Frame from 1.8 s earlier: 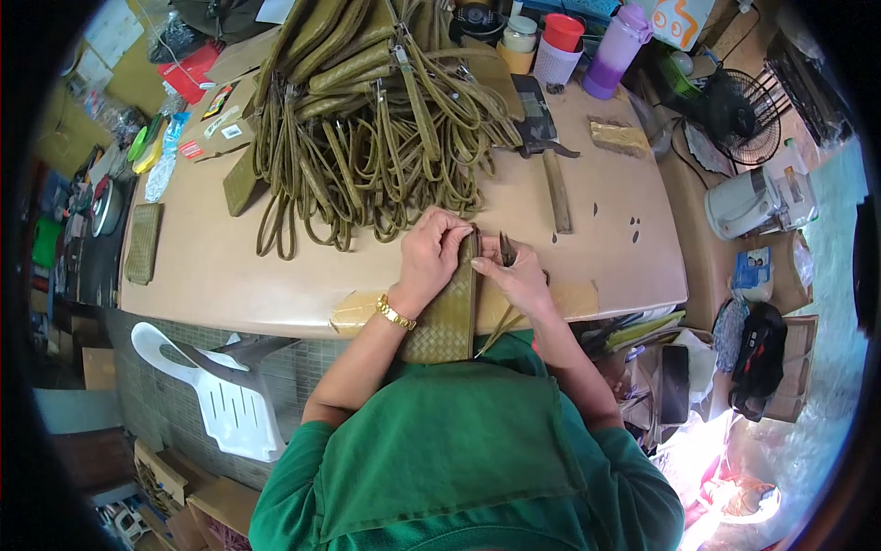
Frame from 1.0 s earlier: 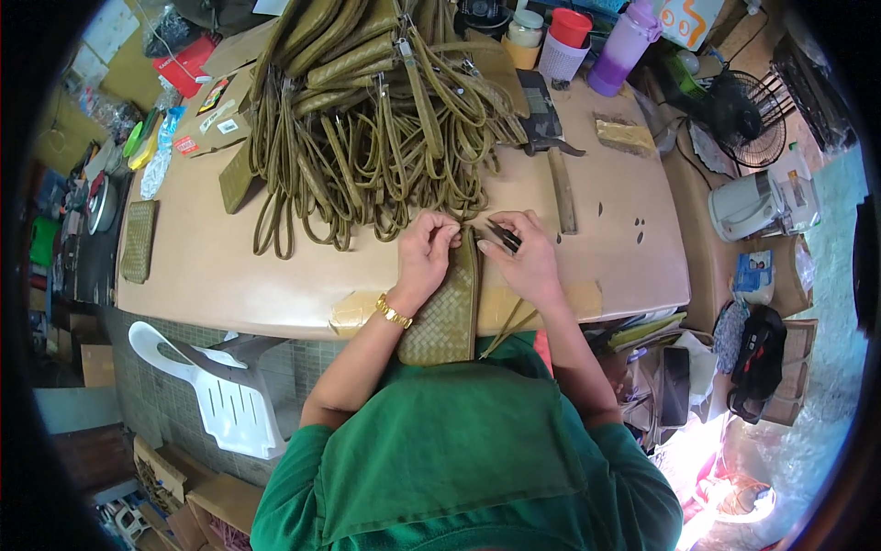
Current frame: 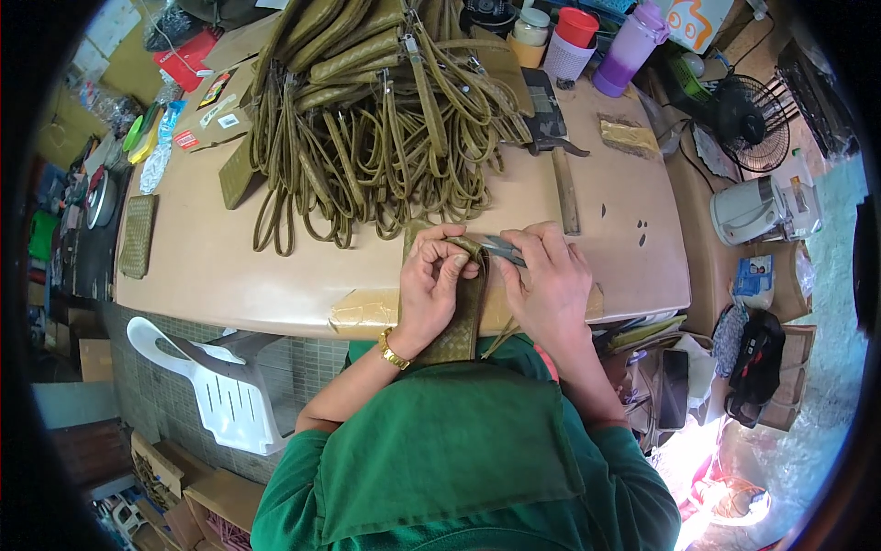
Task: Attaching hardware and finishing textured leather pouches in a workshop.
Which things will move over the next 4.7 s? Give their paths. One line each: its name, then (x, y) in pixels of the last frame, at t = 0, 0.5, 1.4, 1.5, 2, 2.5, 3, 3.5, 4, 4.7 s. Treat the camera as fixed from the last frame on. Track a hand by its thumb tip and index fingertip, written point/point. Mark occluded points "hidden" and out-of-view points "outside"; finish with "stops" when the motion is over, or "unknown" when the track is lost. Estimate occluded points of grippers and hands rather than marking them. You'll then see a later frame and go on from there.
olive woven leather zip pouch: (460, 309) (463, 312) (457, 320) (454, 320) (469, 304) (472, 307) (463, 302) (460, 305) (469, 302) (479, 303)
black thread snips: (501, 249) (487, 254) (502, 241) (496, 248) (534, 245) (524, 239) (512, 234) (487, 248) (500, 239) (501, 247)
left hand: (464, 254)/(464, 253) (464, 253)/(464, 253) (471, 264)/(459, 215) (467, 262)/(460, 217) (450, 244)/(467, 217) (468, 261)/(478, 242) (459, 241)/(451, 241) (452, 234)/(445, 237) (436, 228)/(431, 234) (441, 258)/(445, 219)
right hand: (505, 263)/(515, 240) (496, 264)/(501, 246) (473, 257)/(470, 230) (465, 264)/(464, 237) (499, 249)/(496, 238) (494, 247)/(490, 243) (480, 248)/(479, 238) (484, 260)/(494, 239) (482, 249)/(487, 233) (485, 257)/(488, 244)

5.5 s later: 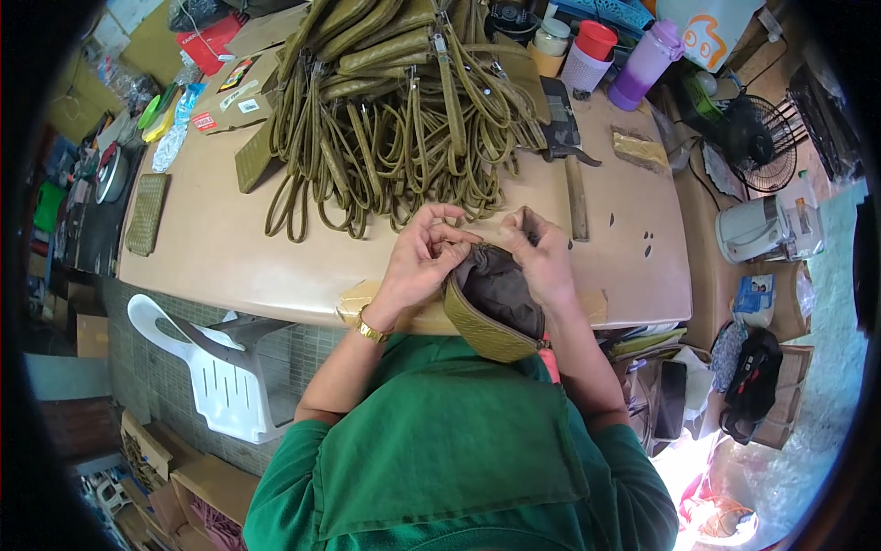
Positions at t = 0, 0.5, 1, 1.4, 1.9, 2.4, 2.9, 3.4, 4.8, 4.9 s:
olive woven leather zip pouch: (493, 300) (493, 304) (499, 307) (472, 262) (490, 222) (482, 238) (474, 226) (467, 262) (468, 254) (470, 247)
black thread snips: (530, 227) (512, 255) (543, 235) (549, 227) (545, 238) (546, 229) (524, 216) (491, 234) (493, 225) (500, 220)
left hand: (466, 250)/(460, 215) (468, 251)/(459, 216) (468, 253)/(459, 216) (450, 219)/(445, 185) (472, 226)/(462, 195) (451, 208)/(449, 209) (441, 214)/(416, 191) (459, 229)/(431, 179) (452, 212)/(446, 216) (446, 216)/(442, 218)
right hand: (502, 235)/(507, 233) (499, 263)/(508, 244) (524, 249)/(522, 210) (507, 228)/(512, 194) (521, 228)/(528, 210) (501, 230)/(515, 213) (502, 209)/(514, 176) (484, 221)/(474, 204) (478, 228)/(489, 207) (480, 226)/(492, 204)

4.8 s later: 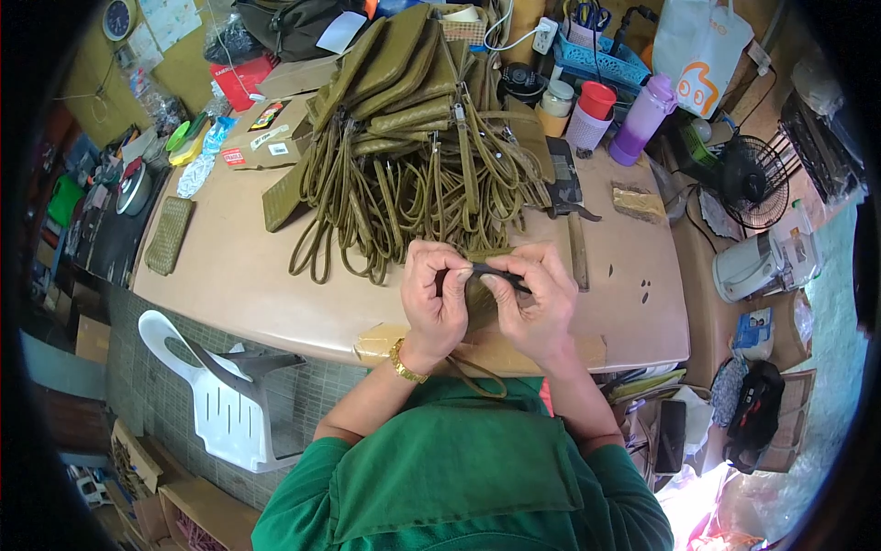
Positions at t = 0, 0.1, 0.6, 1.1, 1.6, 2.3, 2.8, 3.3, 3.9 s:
olive woven leather zip pouch: (479, 300) (481, 294) (513, 259) (511, 256) (493, 308) (496, 305) (501, 297) (483, 316) (472, 344)
black thread snips: (501, 275) (507, 271) (513, 299) (505, 309) (503, 312) (517, 313) (576, 263) (536, 272) (523, 281)
left hand: (466, 263)/(461, 267) (461, 267)/(457, 268) (484, 282)/(485, 259) (462, 269)/(461, 273) (465, 303)/(462, 307) (470, 310)/(465, 315) (486, 297)/(507, 232) (479, 285)/(491, 249) (467, 286)/(468, 303)
right hand: (488, 278)/(498, 260) (490, 276)/(501, 257) (509, 287)/(514, 272) (503, 299)/(504, 280) (498, 327)/(508, 301) (508, 325)/(515, 307) (536, 265)/(553, 230) (510, 274)/(505, 254) (488, 275)/(495, 274)

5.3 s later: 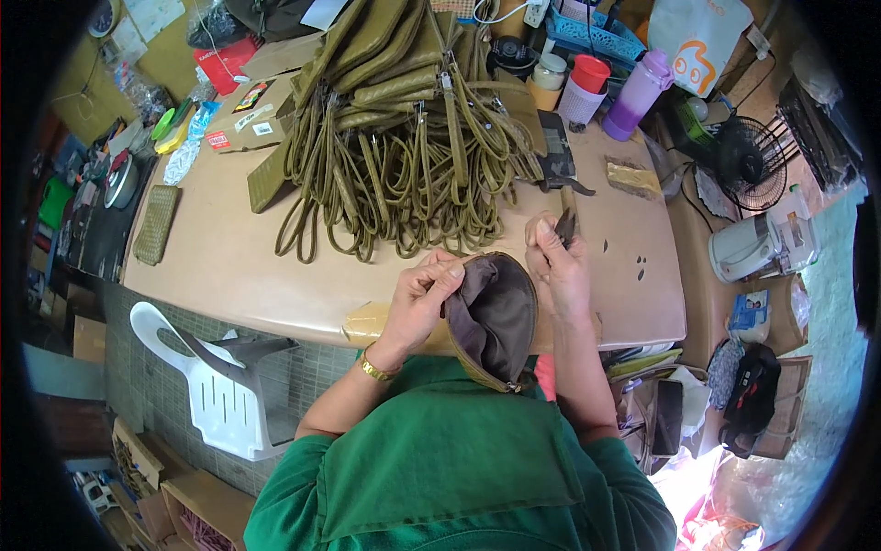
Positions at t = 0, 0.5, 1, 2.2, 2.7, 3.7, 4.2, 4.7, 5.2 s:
olive woven leather zip pouch: (490, 320) (484, 320) (479, 319) (478, 327) (477, 324) (474, 323) (477, 322) (466, 283) (472, 298)
black thread snips: (564, 229) (497, 270) (523, 260) (479, 283) (507, 266) (500, 259) (542, 245) (536, 237) (532, 231)
left hand: (461, 272)/(472, 278) (455, 268)/(466, 282) (450, 270)/(465, 277) (461, 280)/(469, 268) (462, 275)/(463, 272) (459, 270)/(465, 260) (463, 270)/(469, 261) (434, 270)/(443, 266) (424, 264)/(440, 247)
right hand: (536, 232)/(537, 237) (506, 265)/(496, 252) (502, 267)/(519, 242) (495, 271)/(489, 264) (486, 265)/(488, 256) (489, 271)/(496, 248) (501, 256)/(500, 242) (491, 246)/(468, 230) (473, 262)/(491, 264)

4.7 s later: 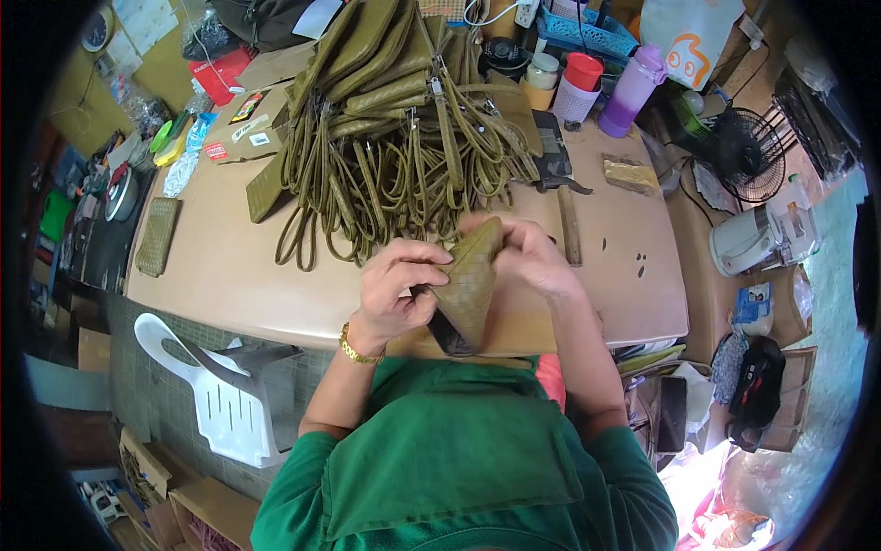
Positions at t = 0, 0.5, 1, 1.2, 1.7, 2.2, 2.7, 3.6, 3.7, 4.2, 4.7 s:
olive woven leather zip pouch: (465, 287) (473, 302) (438, 263) (436, 268) (466, 296) (483, 268) (445, 293) (424, 328) (425, 325) (430, 328) (436, 326)
wooden-handled hammer: (567, 216) (567, 216) (567, 216) (567, 216) (567, 216) (567, 216) (567, 216) (607, 233) (600, 260) (528, 298) (540, 300)
left hand: (433, 275)/(442, 270) (424, 269)/(440, 252) (343, 226)/(357, 232) (340, 231)/(354, 239) (476, 262)/(471, 258) (471, 254)/(467, 217) (373, 318)/(377, 302) (484, 378)/(488, 322) (489, 377)/(496, 322) (489, 375)/(492, 331) (437, 369)/(453, 330)
right hand: (490, 250)/(468, 234) (473, 266)/(491, 268) (527, 256)/(529, 267) (517, 267)/(521, 270) (492, 283)/(500, 271) (486, 236)/(494, 242) (562, 312)/(565, 303) (599, 238)/(596, 234) (583, 277)/(580, 263) (531, 316)/(544, 295) (542, 324)/(553, 301)

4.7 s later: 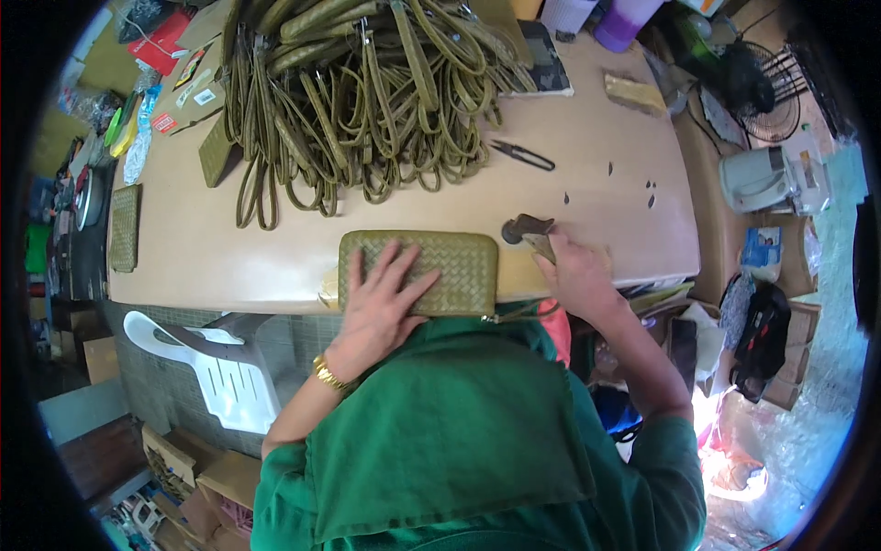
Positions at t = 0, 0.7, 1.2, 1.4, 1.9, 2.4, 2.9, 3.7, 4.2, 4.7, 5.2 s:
olive woven leather zip pouch: (420, 273) (477, 278) (476, 276) (476, 278) (473, 280) (470, 279) (299, 321) (426, 259) (476, 280) (457, 250) (452, 241)
wooden-handled hammer: (540, 241) (438, 217) (431, 193) (438, 201) (500, 229) (583, 273) (591, 236) (529, 244) (462, 209) (609, 153) (602, 161)
left hand: (426, 320)/(439, 276) (460, 324)/(462, 278) (461, 322)/(460, 277) (461, 323)/(460, 279) (460, 322)/(459, 279) (426, 306)/(391, 267) (342, 345)/(298, 319) (450, 320)/(471, 283) (449, 315)/(444, 275) (410, 280)/(412, 249) (510, 302)/(533, 278)
right hand: (541, 261)/(552, 234) (455, 239)/(465, 208) (446, 218)/(456, 190) (454, 218)/(470, 196) (508, 247)/(520, 224) (581, 288)/(592, 272) (585, 249)/(584, 242) (531, 262)/(545, 239) (465, 228)/(481, 198) (596, 147)/(610, 136) (518, 154)/(531, 137)

